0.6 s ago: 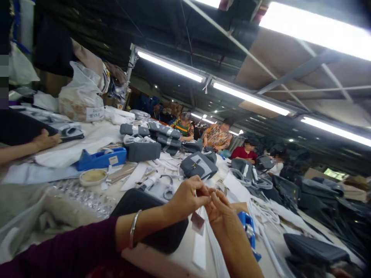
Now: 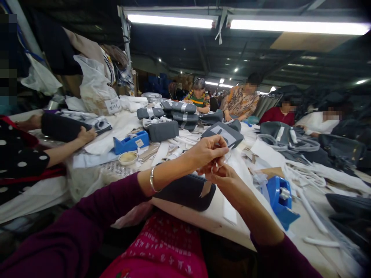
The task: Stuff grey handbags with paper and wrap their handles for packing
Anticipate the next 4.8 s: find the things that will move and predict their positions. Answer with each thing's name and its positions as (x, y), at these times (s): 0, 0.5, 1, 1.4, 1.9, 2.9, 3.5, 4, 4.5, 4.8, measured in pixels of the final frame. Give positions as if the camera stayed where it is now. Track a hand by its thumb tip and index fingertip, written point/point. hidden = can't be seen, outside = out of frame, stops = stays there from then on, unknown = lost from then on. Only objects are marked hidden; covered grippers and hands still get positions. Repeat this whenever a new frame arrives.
brown hang tag with string: (206, 188) (208, 187) (211, 185) (212, 184) hidden hidden hidden hidden (205, 145) (211, 144)
left hand: (234, 151)/(226, 151) (228, 145)/(220, 145) (222, 142)/(219, 142) (220, 143)/(222, 139) (201, 145)/(200, 147) (193, 150)/(194, 147) (191, 146)/(191, 143) (194, 146)/(196, 142) (199, 147)/(203, 147) (195, 154)/(197, 156)
right hand: (207, 174)/(205, 170) (206, 175)/(202, 170) (203, 172)/(205, 166) (216, 158)/(210, 156) (207, 145)/(208, 147) (199, 144)/(197, 146) (198, 146)/(200, 149) (193, 148)/(195, 150) (200, 149)/(200, 150) (203, 146)/(202, 148)

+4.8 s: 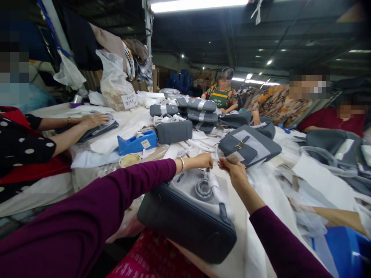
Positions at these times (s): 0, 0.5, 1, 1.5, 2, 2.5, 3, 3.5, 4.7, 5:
grey handbag with wrapped handles: (189, 212) (189, 212) (189, 212) (194, 213) (192, 212) (190, 211) (189, 212) (187, 213) (187, 210) (177, 211)
left hand: (210, 168)/(212, 170) (196, 162)/(202, 166) (181, 161)/(188, 160) (168, 178)/(167, 179) (162, 179)/(166, 181) (157, 186)/(163, 186) (164, 185)/(164, 187) (158, 183)/(159, 186) (159, 190)/(160, 186) (149, 191)/(155, 188)
right hand: (221, 159)/(221, 161) (232, 191)/(227, 182) unknown

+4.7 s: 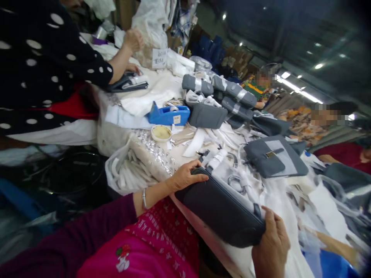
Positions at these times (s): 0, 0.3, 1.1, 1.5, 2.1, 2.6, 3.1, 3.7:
grey handbag with wrapped handles: (223, 202) (219, 202) (224, 201) (233, 205) (231, 200) (231, 205) (223, 200) (217, 200)
left hand: (209, 179)/(204, 173) (194, 175)/(194, 171) (199, 177)/(202, 173) (207, 166)/(207, 170) (217, 184)/(212, 166) (225, 179)/(221, 167) (217, 175)/(212, 172) (212, 173)/(203, 168)

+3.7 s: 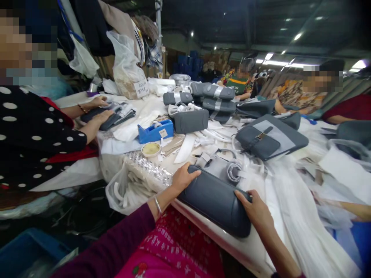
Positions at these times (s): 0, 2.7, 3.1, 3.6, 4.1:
left hand: (200, 171)/(193, 169) (226, 159)/(228, 161) (228, 160)/(232, 162) (225, 160)/(229, 162) (229, 161)/(232, 162)

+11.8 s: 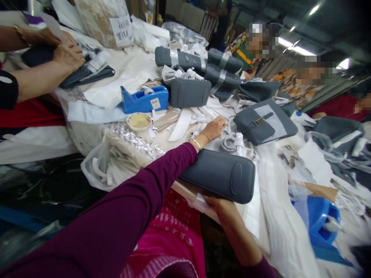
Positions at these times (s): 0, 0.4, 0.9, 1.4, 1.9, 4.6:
translucent white wrapping paper strip: hidden (184, 220) (192, 212) (189, 217) (195, 226) hidden
left hand: (221, 127)/(225, 127) (224, 126)/(226, 124) (223, 125)/(225, 125) (224, 124)/(224, 123) (225, 125)/(226, 122) (231, 121)/(229, 124)

